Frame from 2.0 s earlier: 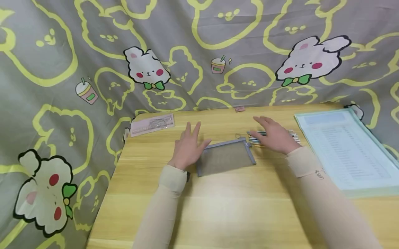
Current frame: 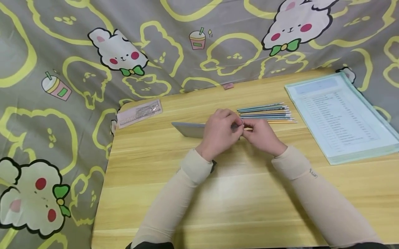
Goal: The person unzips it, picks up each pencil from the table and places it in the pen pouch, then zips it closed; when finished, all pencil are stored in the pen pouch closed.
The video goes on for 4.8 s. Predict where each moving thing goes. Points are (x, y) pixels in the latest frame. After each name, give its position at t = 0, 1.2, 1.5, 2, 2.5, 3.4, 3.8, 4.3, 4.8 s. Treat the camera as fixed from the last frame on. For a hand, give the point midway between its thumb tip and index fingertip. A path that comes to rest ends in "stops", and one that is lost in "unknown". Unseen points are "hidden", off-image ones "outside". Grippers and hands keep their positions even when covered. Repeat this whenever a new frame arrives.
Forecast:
gray mesh pen pouch: (198, 130) (219, 136) (219, 136) (226, 139) (227, 151) (220, 146) (219, 143) stops
left hand: (242, 126) (177, 134) (209, 133) (220, 142) (218, 147) (205, 144) stops
right hand: (237, 128) (250, 131) (247, 131) (242, 132) (233, 134) (237, 137) (251, 125) (265, 113) (267, 116)

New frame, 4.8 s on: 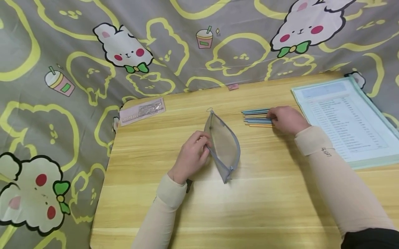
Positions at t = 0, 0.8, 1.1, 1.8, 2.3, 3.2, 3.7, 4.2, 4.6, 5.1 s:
dark blue pencil: hidden (261, 112) (258, 115) (233, 140) (224, 141) (221, 142) (221, 143) (216, 145) stops
right hand: (273, 119) (267, 117) (260, 115) (232, 137) (224, 141) (220, 143) (219, 144) (218, 146) (235, 136) (267, 142)

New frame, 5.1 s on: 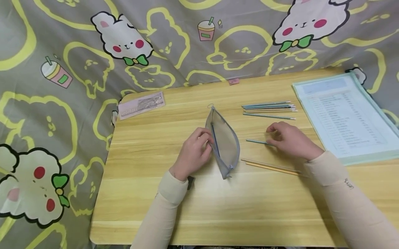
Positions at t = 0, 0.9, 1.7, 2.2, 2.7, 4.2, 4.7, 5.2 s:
teal striped pencil: (273, 144) (270, 144) (249, 137) (230, 135) (227, 136) (223, 138) (216, 142) (217, 142)
right hand: (268, 137) (274, 146) (252, 137) (232, 136) (229, 136) (225, 139) (227, 138) (256, 146)

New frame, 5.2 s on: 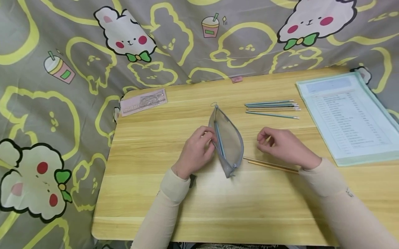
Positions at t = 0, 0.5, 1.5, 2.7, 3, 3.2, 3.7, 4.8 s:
yellow pencil: (272, 164) (271, 164) (273, 153) (240, 133) (236, 132) (235, 132) (232, 132) (220, 140)
right hand: (260, 145) (274, 162) (278, 156) (243, 135) (239, 134) (238, 134) (234, 134) (230, 137)

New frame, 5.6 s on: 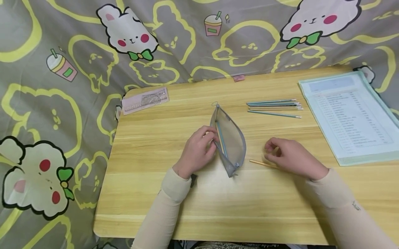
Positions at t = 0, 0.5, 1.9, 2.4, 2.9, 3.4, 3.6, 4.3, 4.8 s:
orange-yellow pencil: (269, 165) (278, 172) (244, 139) (234, 133) (232, 135) (229, 136) stops
right hand: (266, 154) (276, 170) (242, 135) (233, 129) (231, 133) (228, 134) stops

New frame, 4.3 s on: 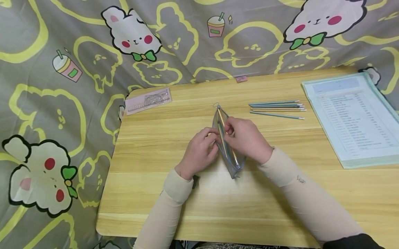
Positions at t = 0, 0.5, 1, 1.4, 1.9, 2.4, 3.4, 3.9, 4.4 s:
teal striped pencil: (277, 116) (277, 116) (277, 116) (277, 116) (277, 116) (275, 120) (265, 139) (259, 136) (249, 132)
right hand: (228, 134) (230, 133) (235, 133) (230, 136) (266, 116) (275, 121) (262, 137) (256, 129) (248, 125)

